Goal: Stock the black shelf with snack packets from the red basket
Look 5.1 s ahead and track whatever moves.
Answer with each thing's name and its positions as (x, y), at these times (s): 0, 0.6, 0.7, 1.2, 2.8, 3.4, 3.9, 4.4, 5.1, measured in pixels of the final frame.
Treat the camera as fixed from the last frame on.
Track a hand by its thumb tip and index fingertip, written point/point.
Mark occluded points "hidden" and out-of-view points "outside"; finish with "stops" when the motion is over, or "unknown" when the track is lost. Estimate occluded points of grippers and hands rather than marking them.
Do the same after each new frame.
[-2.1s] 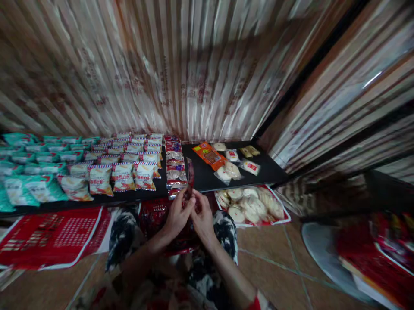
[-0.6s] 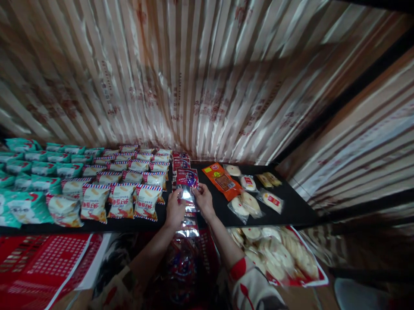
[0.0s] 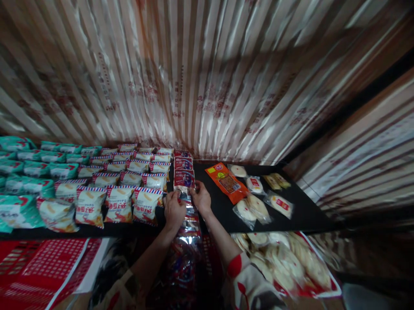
red and silver snack packet: hidden hidden hidden hidden hidden (180, 276) (196, 277) (186, 279) (195, 223)
left hand: (179, 201)/(178, 192) (180, 204)/(178, 193) (181, 204)/(178, 193) (184, 212)/(187, 201) (167, 273)/(170, 273) (166, 279)/(166, 252) (179, 304)/(175, 273) (180, 298)/(179, 288) (188, 230)/(181, 215)

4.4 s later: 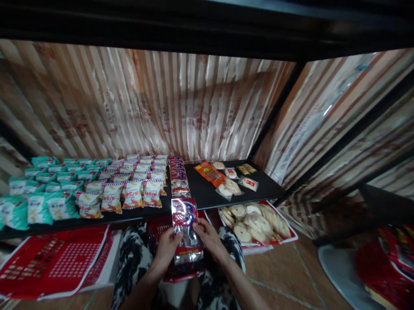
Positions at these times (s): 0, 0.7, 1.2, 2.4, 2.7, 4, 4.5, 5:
red and silver snack packet: (186, 228) (189, 198) (183, 193) stops
left hand: (183, 231)/(182, 233) (184, 202)/(179, 196) (177, 198)/(176, 192) (184, 188)/(185, 183) (186, 188)/(186, 184) (178, 247)/(183, 247) unknown
right hand: (194, 223)/(194, 225) (194, 192)/(194, 194) (189, 186)/(190, 181) (189, 188)/(188, 183) (189, 189)/(187, 186) (192, 231)/(189, 229) unknown

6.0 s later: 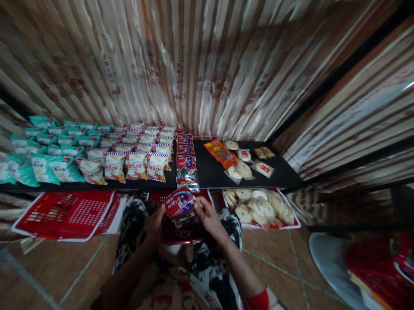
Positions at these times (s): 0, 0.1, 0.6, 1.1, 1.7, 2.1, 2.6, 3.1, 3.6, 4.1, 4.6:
red and silver snack packet: (181, 208) (183, 213) (196, 222) (215, 210) (204, 170) (192, 140) (186, 136) stops
left hand: (165, 206)/(169, 208) (168, 206)/(173, 207) (189, 211)/(191, 212) (206, 225)/(205, 229) (198, 182)/(198, 181) (190, 155)/(189, 148) (186, 149)/(188, 145) (186, 148)/(188, 144) (187, 148)/(188, 143) (187, 149)/(189, 145) (196, 167)/(201, 163)
right hand: (194, 204)/(194, 208) (196, 203)/(195, 206) (199, 216)/(197, 212) unknown

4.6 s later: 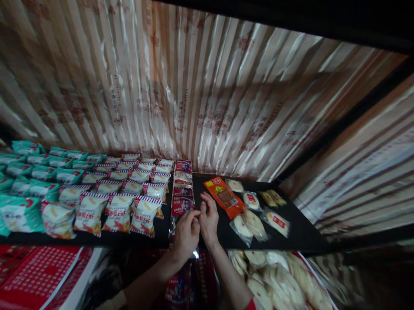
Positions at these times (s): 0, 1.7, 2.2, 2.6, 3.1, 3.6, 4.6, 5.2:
red and silver snack packet: hidden (172, 293) outside outside outside (207, 256) (187, 178) (184, 176)
left hand: (193, 221)/(200, 214) (166, 287)/(167, 286) (160, 291)/(160, 292) unknown
right hand: (204, 202)/(200, 196) (179, 300)/(168, 291) outside outside outside/(185, 303) (214, 275)/(209, 255) (191, 182)/(194, 176) (187, 184)/(188, 180)

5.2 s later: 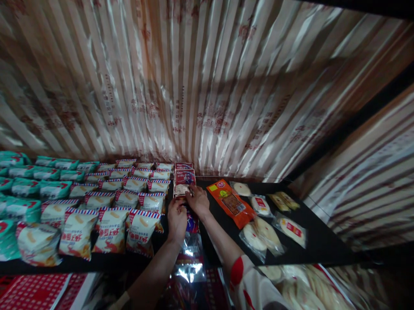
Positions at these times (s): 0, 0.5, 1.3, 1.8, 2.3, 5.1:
right hand: (188, 192)/(189, 187) (186, 191)/(188, 185) (175, 182)/(178, 173) (175, 182)/(179, 174) (185, 186)/(185, 178) outside

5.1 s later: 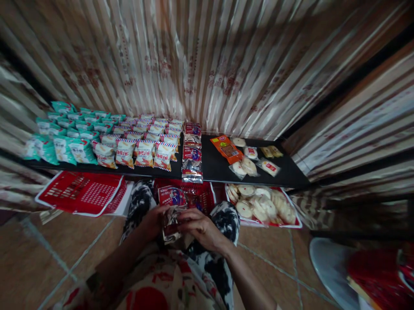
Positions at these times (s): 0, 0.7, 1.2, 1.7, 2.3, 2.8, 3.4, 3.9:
red and silver snack packet: (171, 223) (192, 196) (202, 167) (199, 150) (194, 143) (194, 143) (194, 143) (193, 147)
left hand: (171, 207)/(173, 211) (193, 194)/(193, 192) (204, 165)/(203, 163) (195, 153)/(193, 146) (193, 150)/(192, 144) (194, 152)/(191, 145) (196, 154)/(197, 146) (187, 208)/(194, 206)
right hand: (187, 226)/(176, 231) (199, 196)/(196, 195) (209, 165)/(209, 163) (204, 145)/(205, 142) (200, 142)/(200, 139) (201, 142)/(201, 139) (204, 143)/(204, 140) (201, 187)/(199, 186)

